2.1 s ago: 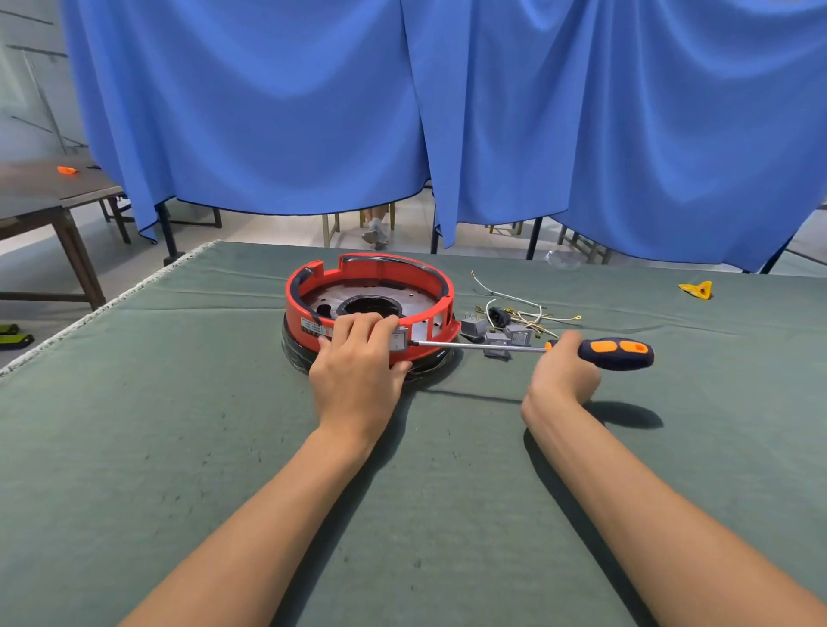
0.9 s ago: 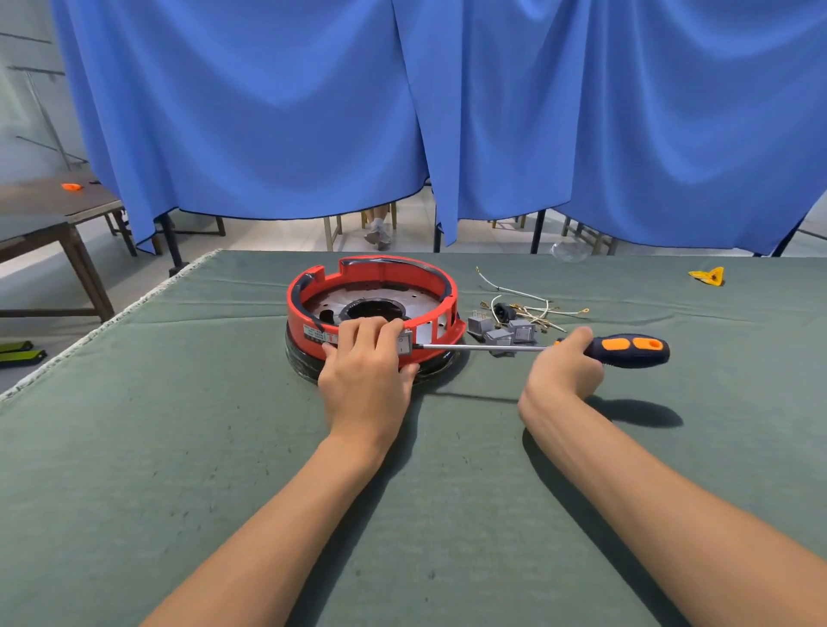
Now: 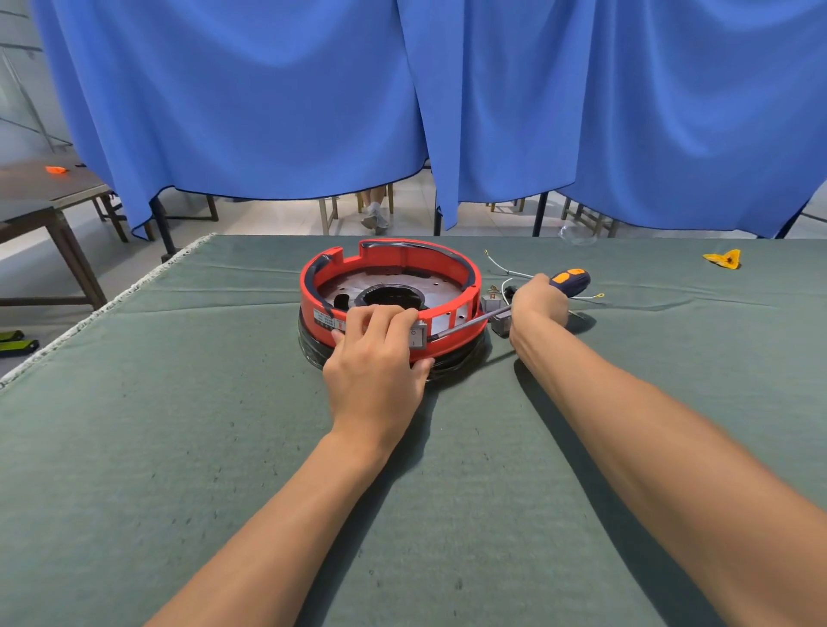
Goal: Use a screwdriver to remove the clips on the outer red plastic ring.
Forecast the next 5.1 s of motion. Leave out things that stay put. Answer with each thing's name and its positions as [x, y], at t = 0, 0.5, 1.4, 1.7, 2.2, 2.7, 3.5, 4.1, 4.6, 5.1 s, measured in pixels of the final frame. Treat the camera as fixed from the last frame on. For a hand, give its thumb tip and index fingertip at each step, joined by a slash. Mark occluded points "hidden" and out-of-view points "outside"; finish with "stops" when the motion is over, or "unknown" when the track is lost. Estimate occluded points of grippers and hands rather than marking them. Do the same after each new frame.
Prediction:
black and orange screwdriver: [525, 301] [584, 320] [551, 301] [525, 307] [522, 306] [545, 298] [548, 283] [560, 212] [473, 176] [446, 172]
red-ringed metal rice cooker base: [392, 305] [393, 305] [392, 300] [388, 304] [379, 303] [376, 302] [381, 302] [383, 303] [378, 307] [375, 308]
left hand: [425, 367]/[411, 317] [428, 369]/[410, 317] [423, 368]/[406, 311] [412, 365]/[402, 313] [410, 360]/[394, 311] [408, 353]/[392, 305] [410, 357]/[395, 314] [412, 361]/[388, 315] [409, 356]/[391, 307] [411, 362]/[392, 316]
right hand: [545, 281]/[529, 294] [606, 298]/[579, 309] [576, 269]/[548, 289] [551, 282]/[522, 299] [549, 278]/[521, 292] [563, 269]/[541, 288] [568, 246]/[540, 280] [569, 150]/[560, 176] [460, 104]/[480, 144] [439, 91]/[444, 125]

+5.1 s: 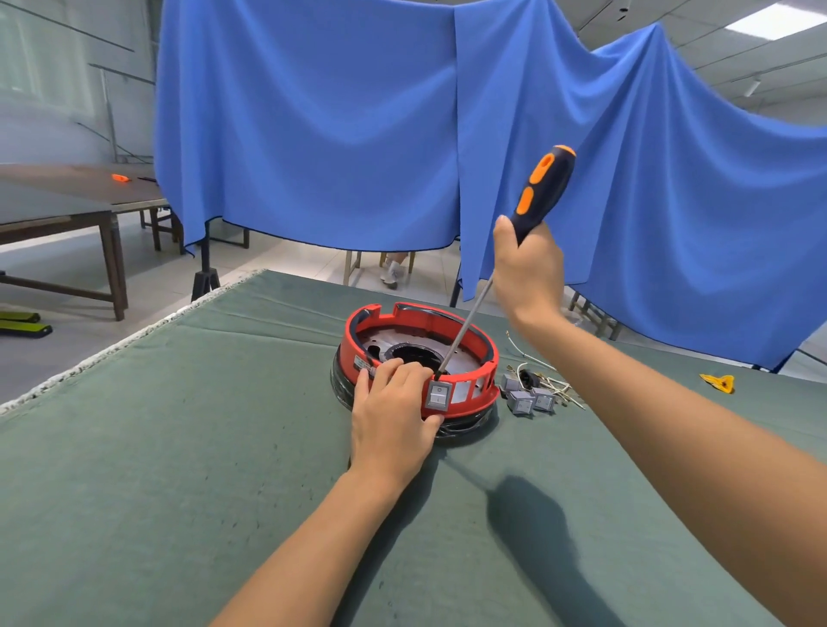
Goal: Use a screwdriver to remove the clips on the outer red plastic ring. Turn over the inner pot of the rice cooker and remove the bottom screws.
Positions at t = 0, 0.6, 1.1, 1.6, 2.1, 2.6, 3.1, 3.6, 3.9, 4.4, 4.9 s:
black and orange screwdriver: [498, 271] [465, 312] [563, 332] [534, 434] [583, 414] [592, 401] [589, 379] [561, 331] [539, 289] [469, 284] [458, 296]
red-ringed metal rice cooker base: [416, 367] [416, 366] [428, 371] [434, 375] [432, 371] [431, 365] [419, 332] [425, 395] [435, 393] [478, 451] [483, 461]
small gray square clip: [439, 396] [446, 400] [459, 405] [468, 388] hidden hidden hidden hidden [586, 415] stops
left hand: [437, 421]/[429, 377] [435, 417]/[435, 383] [455, 424]/[454, 388] [476, 400]/[463, 368] [443, 426]/[443, 373] [440, 418]/[431, 368] [339, 318]/[360, 326] [338, 384]/[353, 381] [368, 374]/[366, 378] [389, 362]/[386, 394] [385, 378]/[391, 393]
right hand: [504, 214]/[503, 237] [458, 274]/[461, 295] [550, 292]/[551, 318] [473, 378]/[479, 385] [547, 409]/[569, 415] [560, 376]/[571, 387] [535, 335]/[578, 356] [514, 290]/[553, 316] [524, 223]/[567, 274] [460, 228]/[511, 264] [457, 245]/[487, 284]

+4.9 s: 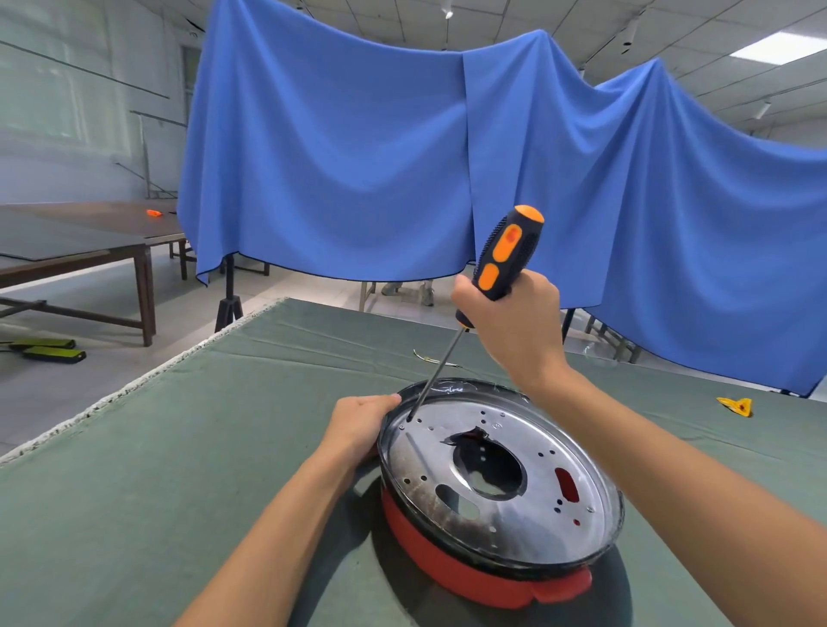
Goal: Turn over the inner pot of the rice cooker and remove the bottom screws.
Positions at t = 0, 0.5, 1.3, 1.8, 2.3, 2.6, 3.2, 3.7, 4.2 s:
black and orange screwdriver: [465, 323] [459, 329] [421, 304] [436, 307] [430, 307] [448, 307] [448, 302] [435, 306] [443, 306]
red-ringed metal rice cooker base: [494, 480] [495, 480] [494, 479] [494, 475] [493, 477] [491, 499] [470, 490] [456, 482] [457, 483]
left hand: [400, 399]/[406, 414] [397, 398]/[404, 415] [414, 388]/[422, 388] [412, 403]/[426, 392] [376, 427]/[398, 423] [397, 407]/[432, 398] [382, 399]/[391, 401] [409, 399]/[419, 388] [389, 400]/[418, 385]
right hand: [463, 278]/[490, 313] [458, 288]/[482, 322] [404, 272]/[426, 287] [438, 214]/[459, 225] [432, 214]/[455, 218] [441, 224]/[465, 232] [444, 211]/[472, 228] [430, 217]/[455, 233] [442, 228]/[470, 243]

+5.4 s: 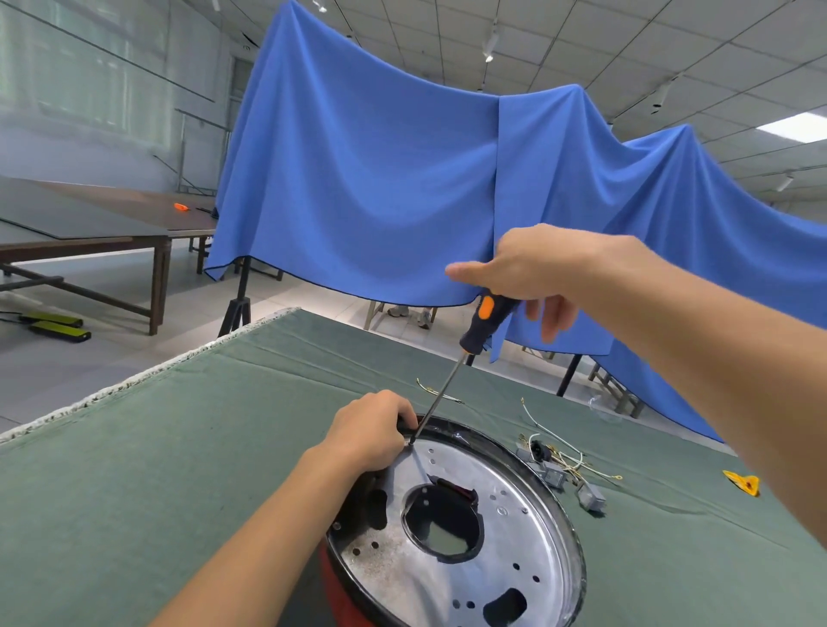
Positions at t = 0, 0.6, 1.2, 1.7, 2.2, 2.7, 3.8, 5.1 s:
black and orange screwdriver: [468, 352] [465, 348] [448, 341] [457, 345] [452, 344] [445, 338] [440, 340] [447, 341]
left hand: [388, 429]/[420, 418] [390, 427]/[419, 417] [389, 428]/[417, 418] [388, 427]/[415, 418] [393, 428]/[408, 422] [393, 431]/[403, 429] stops
right hand: [458, 280]/[510, 299] [478, 268]/[509, 278] [462, 272]/[457, 272] [471, 260]/[497, 283] [469, 273]/[458, 272] [467, 273]/[444, 266] [418, 254]/[450, 265] [449, 256]/[450, 259]

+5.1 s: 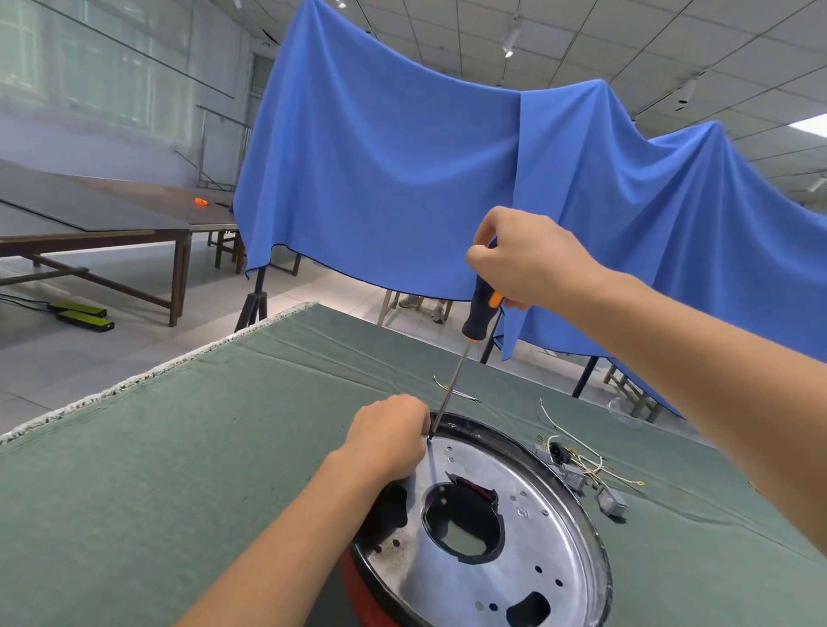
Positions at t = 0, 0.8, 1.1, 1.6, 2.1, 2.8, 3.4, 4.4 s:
black and orange screwdriver: [472, 339] [460, 334] [465, 333] [463, 335] [490, 333] [544, 354] [523, 366] [441, 398]
left hand: [408, 428]/[423, 427] [409, 426]/[420, 420] [412, 427]/[421, 420] [411, 425]/[420, 420] [428, 432]/[427, 430] [423, 425]/[418, 431] [413, 366]/[421, 385] [312, 420]/[313, 425]
right hand: [476, 253]/[477, 256] [459, 247]/[471, 254] [445, 246]/[475, 259] [469, 249]/[479, 260] [507, 251]/[523, 252] [595, 285]/[599, 283] [551, 391]/[555, 390] [447, 441]/[458, 417]

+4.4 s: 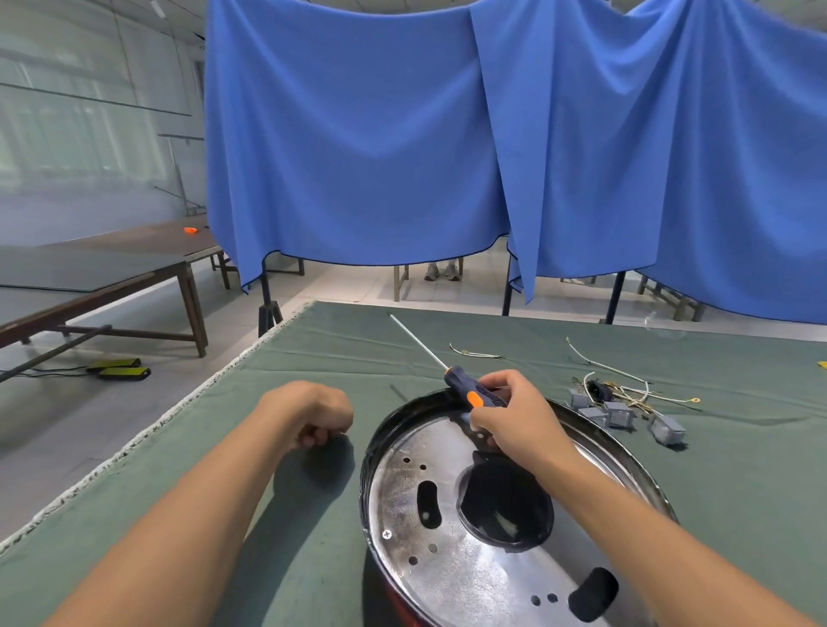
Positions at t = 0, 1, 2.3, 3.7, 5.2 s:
black and orange screwdriver: [451, 372] [453, 371] [563, 321] [501, 353] [426, 300]
red-ringed metal rice cooker base: [505, 512] [505, 512] [492, 491] [468, 518] [468, 516]
left hand: [328, 428]/[329, 433] [406, 366]/[397, 382] [355, 437]/[353, 466] [398, 420]/[419, 421] [435, 383]/[426, 408]
right hand: [469, 416]/[474, 388] [471, 394]/[474, 370] [596, 266]/[608, 286] [516, 287]/[544, 308] [394, 239]/[428, 238]

